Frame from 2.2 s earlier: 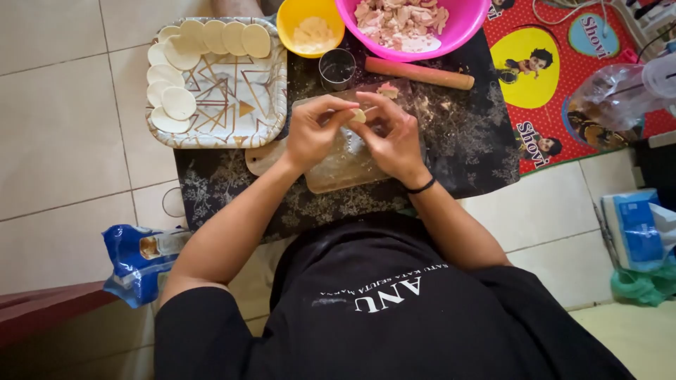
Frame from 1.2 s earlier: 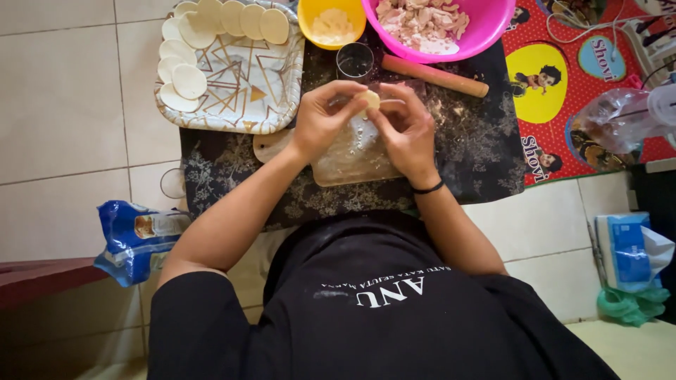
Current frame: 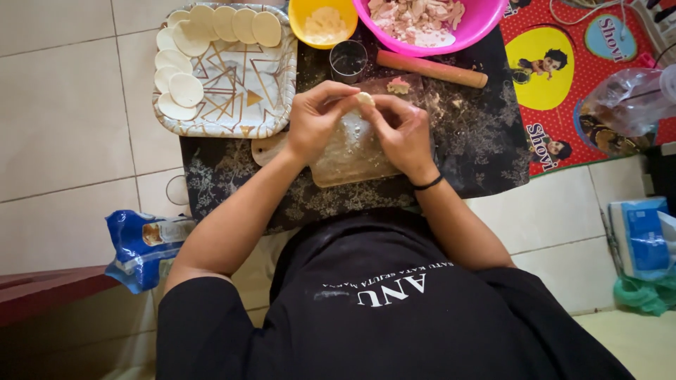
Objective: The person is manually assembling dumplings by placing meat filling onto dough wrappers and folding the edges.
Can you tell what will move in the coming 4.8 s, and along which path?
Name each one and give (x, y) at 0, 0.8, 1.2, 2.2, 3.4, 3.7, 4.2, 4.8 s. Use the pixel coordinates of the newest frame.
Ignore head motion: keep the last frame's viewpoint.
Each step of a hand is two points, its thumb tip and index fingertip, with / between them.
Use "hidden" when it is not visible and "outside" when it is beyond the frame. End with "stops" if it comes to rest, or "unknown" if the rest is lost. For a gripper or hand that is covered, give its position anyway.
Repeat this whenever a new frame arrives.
left hand: (364, 98)/(363, 88) (371, 109)/(367, 99) (360, 95)/(359, 80) (366, 104)/(368, 93) (359, 99)/(357, 87) (367, 120)/(363, 99) (364, 109)/(365, 106) (355, 104)/(357, 96)
right hand: (363, 108)/(364, 103) (361, 112)/(360, 109) (355, 115)/(362, 107) (363, 111)/(362, 105) (351, 118)/(367, 85) (364, 111)/(369, 99) (361, 111)/(365, 114) (372, 114)/(357, 91)

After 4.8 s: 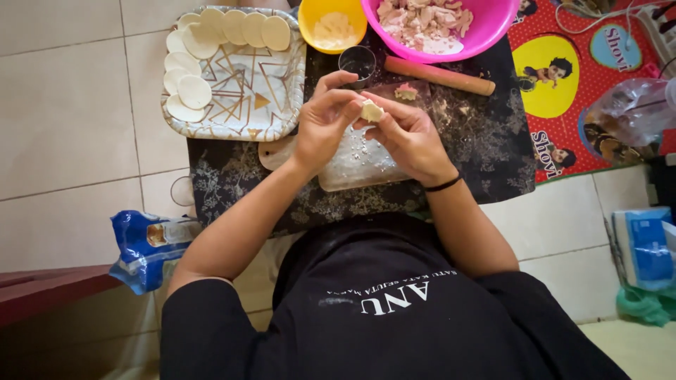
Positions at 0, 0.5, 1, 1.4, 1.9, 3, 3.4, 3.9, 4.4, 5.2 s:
small cream-colored dough piece: (371, 111) (371, 119) (372, 116) (374, 126) (375, 119) (376, 127) (384, 116) (387, 113) stops
left hand: (362, 109)/(364, 102) (381, 134)/(380, 106) (368, 128)/(372, 111) (375, 130)/(371, 129) (377, 134)/(380, 111) (377, 136)/(373, 102) (362, 110)/(361, 94) (365, 111)/(363, 98) stops
right hand: (379, 119)/(364, 97) (372, 122)/(364, 95) (396, 108)/(365, 107) (377, 127)/(363, 136) (372, 124)/(369, 132) (385, 110)/(358, 129) (391, 112)/(375, 90) (393, 116)/(386, 131) (397, 110)/(383, 87) (387, 120)/(379, 122)

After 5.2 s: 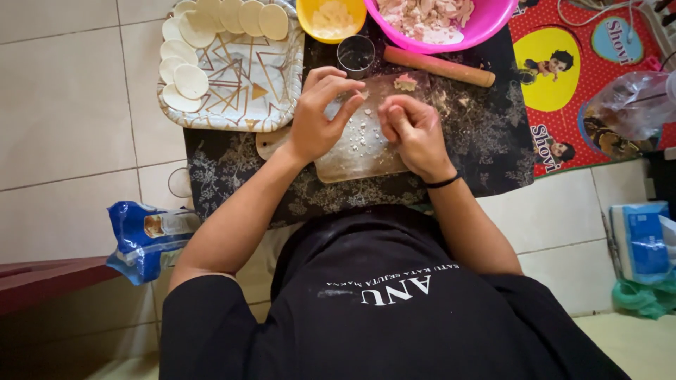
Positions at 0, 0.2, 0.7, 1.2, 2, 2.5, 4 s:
small cream-colored dough piece: (391, 99) (391, 98) (392, 98) (387, 100) (397, 102) (402, 109) hidden
right hand: (387, 109)/(379, 111) (389, 105)/(382, 112) (381, 116)/(386, 74) (392, 103)/(385, 85) (387, 109)/(388, 85) (386, 112)/(383, 105) (414, 95)/(401, 119)

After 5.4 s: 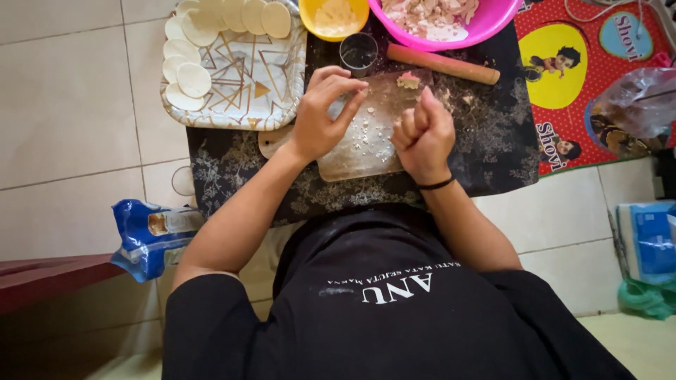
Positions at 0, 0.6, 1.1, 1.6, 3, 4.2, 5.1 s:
small cream-colored dough piece: hidden (405, 109) (404, 106) (403, 102) (370, 107) (346, 85) (344, 85)
left hand: (363, 97)/(366, 89) (363, 98)/(366, 89) (364, 99)/(366, 90) (365, 98)/(366, 89) (378, 117)/(376, 97) (358, 91)/(356, 75) (354, 92)/(352, 75)
right hand: (430, 96)/(432, 130) (426, 83)/(400, 96) (434, 92)/(436, 127) (413, 92)/(396, 80) (395, 93)/(376, 58) (402, 86)/(397, 77) (373, 108)/(369, 107)

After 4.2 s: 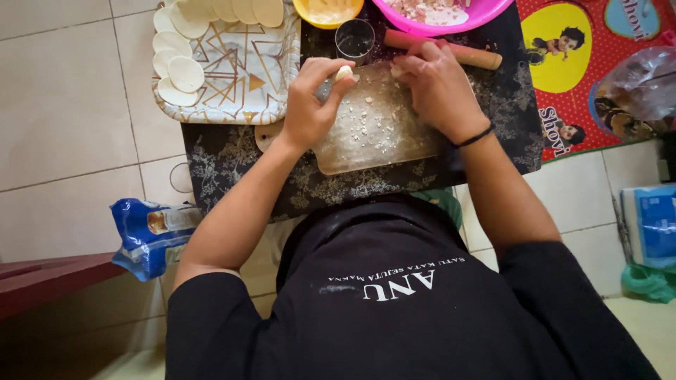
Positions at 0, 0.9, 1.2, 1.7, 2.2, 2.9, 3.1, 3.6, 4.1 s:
right hand: (403, 74)/(398, 65) (373, 98)/(369, 97) (366, 140)/(350, 116) (358, 141)/(351, 133) unknown

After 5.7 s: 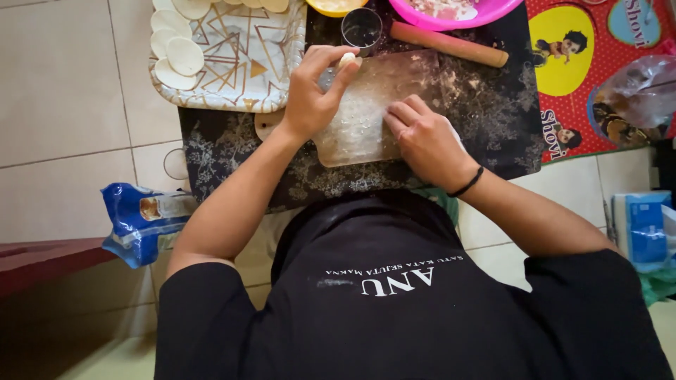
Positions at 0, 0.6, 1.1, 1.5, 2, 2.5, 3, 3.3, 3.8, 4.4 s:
small cream-colored dough piece: (346, 60) (346, 62) (351, 61) (349, 60) (357, 71) (365, 84) (361, 80) (363, 78) hidden hidden
left hand: (358, 69)/(358, 52) (358, 69)/(357, 52) (363, 69)/(361, 52) (362, 67)/(361, 51) (367, 78)/(364, 54) (370, 87)/(370, 62) (370, 91)/(374, 65) (372, 88)/(373, 63) (376, 80)/(368, 68) (377, 87)/(370, 64)
right hand: (395, 135)/(385, 115) (390, 131)/(382, 111) (440, 32)/(439, 22) unknown

